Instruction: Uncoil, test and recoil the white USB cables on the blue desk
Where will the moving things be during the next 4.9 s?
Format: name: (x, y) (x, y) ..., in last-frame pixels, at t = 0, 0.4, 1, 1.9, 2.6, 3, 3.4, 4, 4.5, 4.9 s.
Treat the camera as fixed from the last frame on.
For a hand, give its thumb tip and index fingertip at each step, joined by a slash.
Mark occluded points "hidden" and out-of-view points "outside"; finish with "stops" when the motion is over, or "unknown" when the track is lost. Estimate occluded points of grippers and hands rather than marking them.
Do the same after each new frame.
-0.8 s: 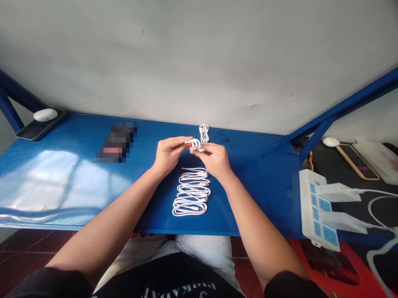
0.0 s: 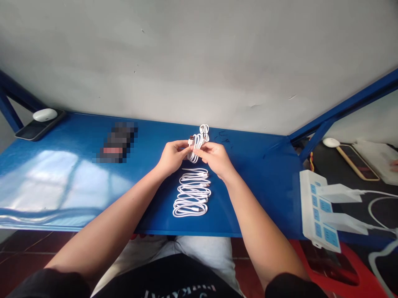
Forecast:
thin black twist tie: hidden hidden hidden (238, 143) (197, 143) (198, 147) (197, 148) stops
left hand: (197, 147)/(197, 144) (203, 153)/(204, 147) (202, 155)/(202, 149) (195, 147)/(201, 142) (199, 151)/(200, 146) (199, 153)/(201, 140) (200, 156)/(203, 142) (205, 159)/(207, 142) (202, 159)/(206, 145) (197, 145)/(203, 142)
right hand: (192, 150)/(193, 149) (196, 149)/(198, 148) (220, 133)/(216, 142) (239, 145)/(238, 145) (199, 144)/(202, 145) (198, 146)/(201, 146) (200, 150)/(197, 150) (197, 148)/(197, 146) (193, 149)/(194, 147) (194, 150)/(195, 150)

